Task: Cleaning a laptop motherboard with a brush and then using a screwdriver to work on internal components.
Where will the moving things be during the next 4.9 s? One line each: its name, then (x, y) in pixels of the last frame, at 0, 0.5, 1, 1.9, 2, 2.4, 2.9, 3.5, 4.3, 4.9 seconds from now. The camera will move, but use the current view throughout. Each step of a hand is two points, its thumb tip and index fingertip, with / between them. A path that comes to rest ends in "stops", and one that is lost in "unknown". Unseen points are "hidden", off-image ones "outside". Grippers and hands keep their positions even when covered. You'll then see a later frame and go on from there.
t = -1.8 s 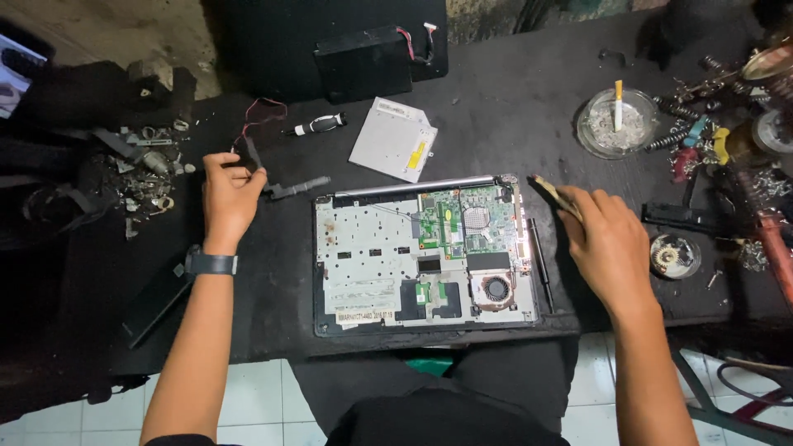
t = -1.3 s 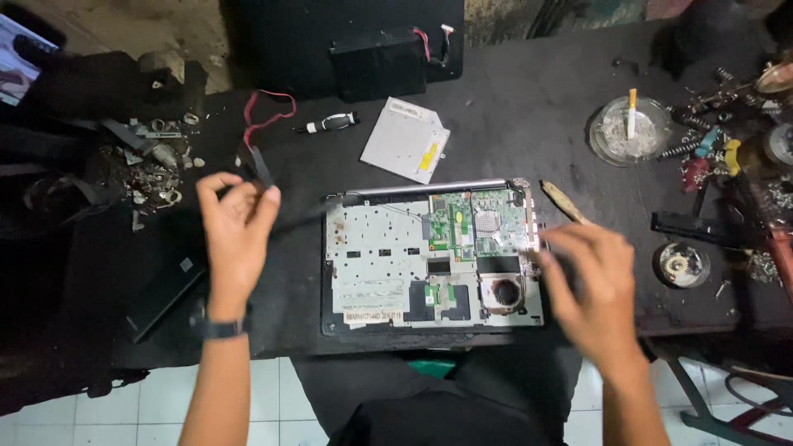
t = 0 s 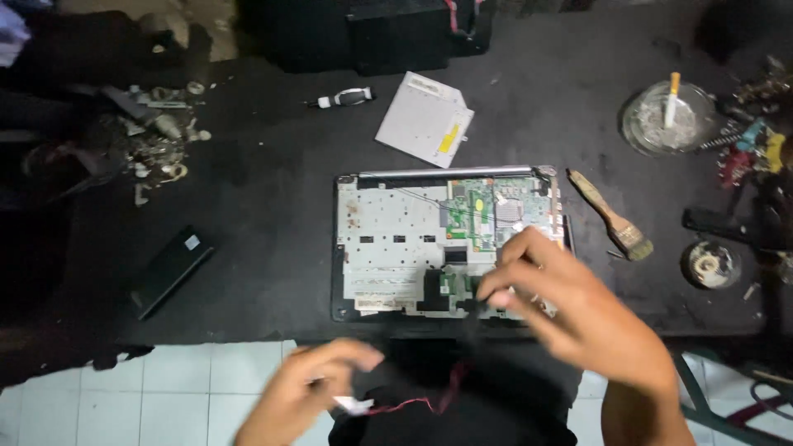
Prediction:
black laptop speakers with red wire: (468, 334) (430, 313) (433, 359) (413, 381) (413, 382) (411, 384) (504, 334) (547, 330) (571, 335) (588, 337)
left hand: (347, 374)/(375, 367) (437, 330)/(457, 340) (423, 358)/(438, 372) (437, 389)/(433, 398) (435, 389)/(440, 389) (434, 393)/(432, 393) (470, 339)/(496, 316) (536, 365)/(561, 318) (576, 340)/(570, 323) (565, 319)/(566, 322)
right hand: (496, 300)/(481, 301) (466, 356)/(470, 303) (439, 328)/(429, 307) (370, 321)/(367, 307) (379, 314)/(368, 302) (395, 322)/(369, 309) (533, 347)/(515, 322) (556, 322)/(547, 332) (573, 355)/(588, 368) (588, 351)/(598, 335)

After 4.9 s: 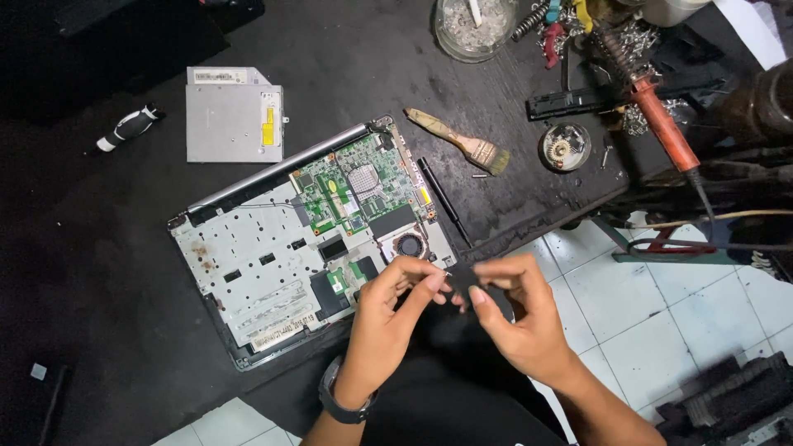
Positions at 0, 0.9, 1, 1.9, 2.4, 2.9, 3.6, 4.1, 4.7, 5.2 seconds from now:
black laptop speakers with red wire: (468, 282) (459, 276) (459, 272) (431, 237) (430, 238) (427, 239) (436, 251) stops
left hand: (437, 278)/(442, 278) (440, 269)/(438, 282) (440, 267)/(439, 271) (415, 249)/(407, 233) (414, 250)/(406, 234) (415, 248)/(405, 233) (420, 288)/(407, 247) (411, 282)/(408, 250) (410, 277)/(406, 249) (409, 275)/(406, 250)
right hand: (475, 294)/(480, 272) (457, 286)/(453, 272) (455, 278)/(455, 266) (435, 232)/(424, 209) (436, 236)/(426, 211) (434, 232)/(424, 209) (443, 236)/(448, 229) (437, 232)/(450, 226) (443, 235)/(458, 222) (438, 245)/(438, 223)

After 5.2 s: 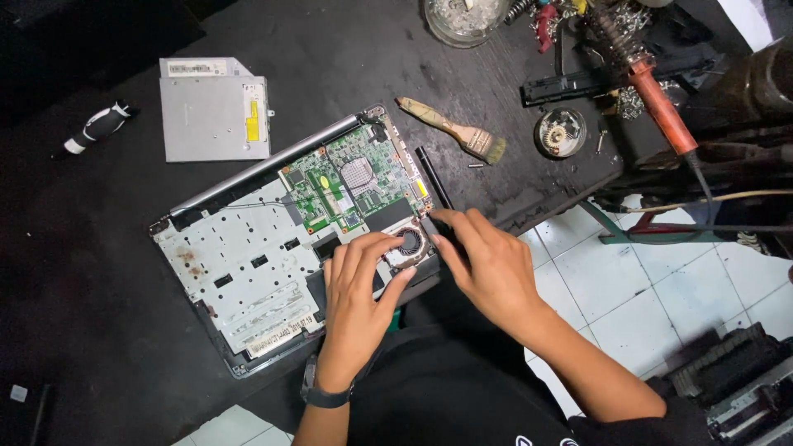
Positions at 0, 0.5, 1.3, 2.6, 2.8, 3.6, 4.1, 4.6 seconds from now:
left hand: (409, 271)/(405, 245) (415, 257)/(409, 227) (415, 212)/(410, 211) (270, 312)/(282, 309) (228, 225)/(236, 226) (211, 140)/(205, 140) (209, 155)/(211, 161) (348, 331)/(356, 337)
right hand: (437, 238)/(436, 216) (428, 249)/(454, 229) (435, 242)/(454, 230) (476, 171)/(475, 159) (473, 174)/(473, 167) (524, 151)/(522, 147) (444, 199)/(456, 188) (480, 173)/(491, 166)

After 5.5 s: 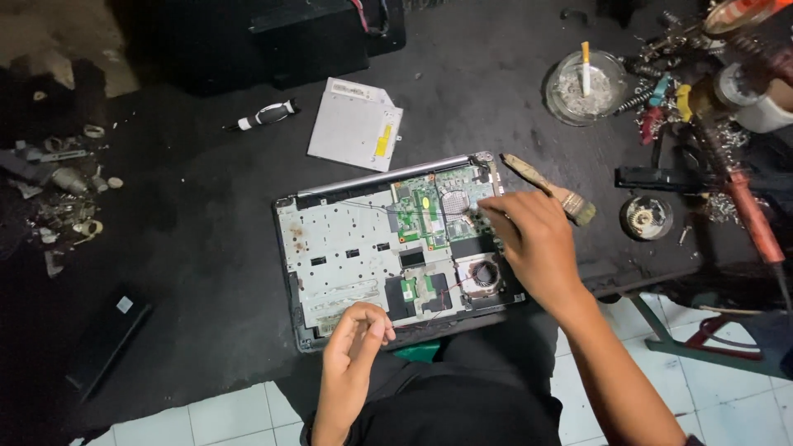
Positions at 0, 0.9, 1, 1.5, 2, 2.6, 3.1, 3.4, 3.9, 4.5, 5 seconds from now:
slim black screwdriver: hidden (531, 222) (531, 230) (609, 317) (616, 339) (592, 362) (643, 285) (575, 244) (556, 245) (544, 248) (548, 248)
left hand: (377, 321)/(386, 330) (378, 314)/(387, 322) (381, 314)/(388, 323) (491, 309)/(499, 312) (487, 315)/(494, 313) (494, 309)/(502, 307) (507, 318)/(501, 299) (517, 285)/(503, 227) (512, 285)/(503, 231) stops
right hand: (485, 215)/(483, 207) (531, 235)/(548, 239) (535, 233)/(543, 238) (609, 324)/(601, 284) (579, 344)/(689, 373) (550, 355)/(545, 330) (597, 280)/(698, 304) (550, 254)/(610, 238) (539, 261)/(576, 246) (512, 259)/(562, 249) (531, 253)/(557, 246)

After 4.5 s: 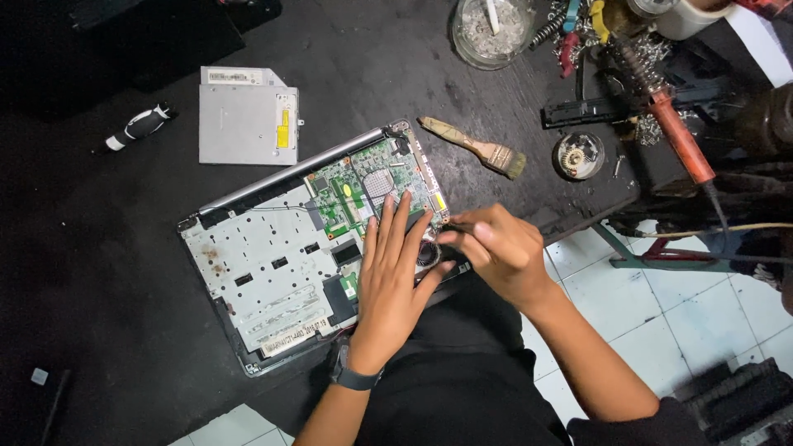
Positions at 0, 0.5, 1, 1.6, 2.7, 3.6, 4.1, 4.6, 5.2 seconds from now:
slim black screwdriver: (463, 227) (465, 227) (471, 225) (469, 222) (554, 321) (486, 342) (500, 278) (443, 290) (425, 299)
left hand: (450, 262)/(434, 211) (452, 263)/(430, 213) (454, 264)/(434, 214) (345, 205)/(342, 181) (366, 278)/(381, 279) (390, 288)/(408, 287) (399, 294)/(394, 265) (407, 297)/(400, 251) (406, 298)/(399, 253)
right hand: (444, 236)/(479, 225) (458, 229)/(476, 221) (464, 224)/(488, 210) (469, 226)/(488, 208) (504, 316)/(660, 337) (541, 363)/(438, 312) (475, 280)/(546, 283) (440, 299)/(462, 290) (430, 306)/(437, 304)

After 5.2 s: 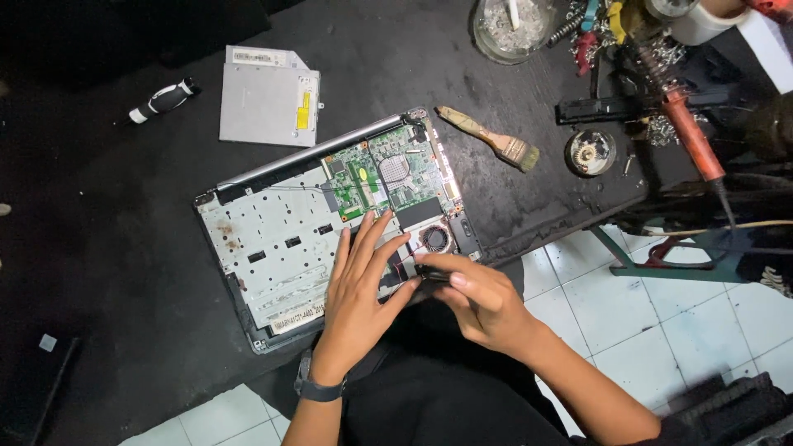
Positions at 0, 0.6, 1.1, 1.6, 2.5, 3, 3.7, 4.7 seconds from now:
slim black screwdriver: (437, 276) (439, 285) (463, 265) (392, 301) (316, 325) (350, 275) (340, 276) (338, 278)
left hand: (415, 279)/(411, 235) (416, 279)/(414, 234) (413, 284)/(403, 233) (290, 314)/(279, 288) (303, 320)/(292, 289) stops
right hand: (440, 286)/(452, 277) (431, 285)/(453, 287) (446, 278)/(496, 254) (378, 314)/(425, 268) (333, 322)/(309, 323) (347, 294)/(374, 231) (337, 296)/(357, 234) (335, 297)/(350, 237)

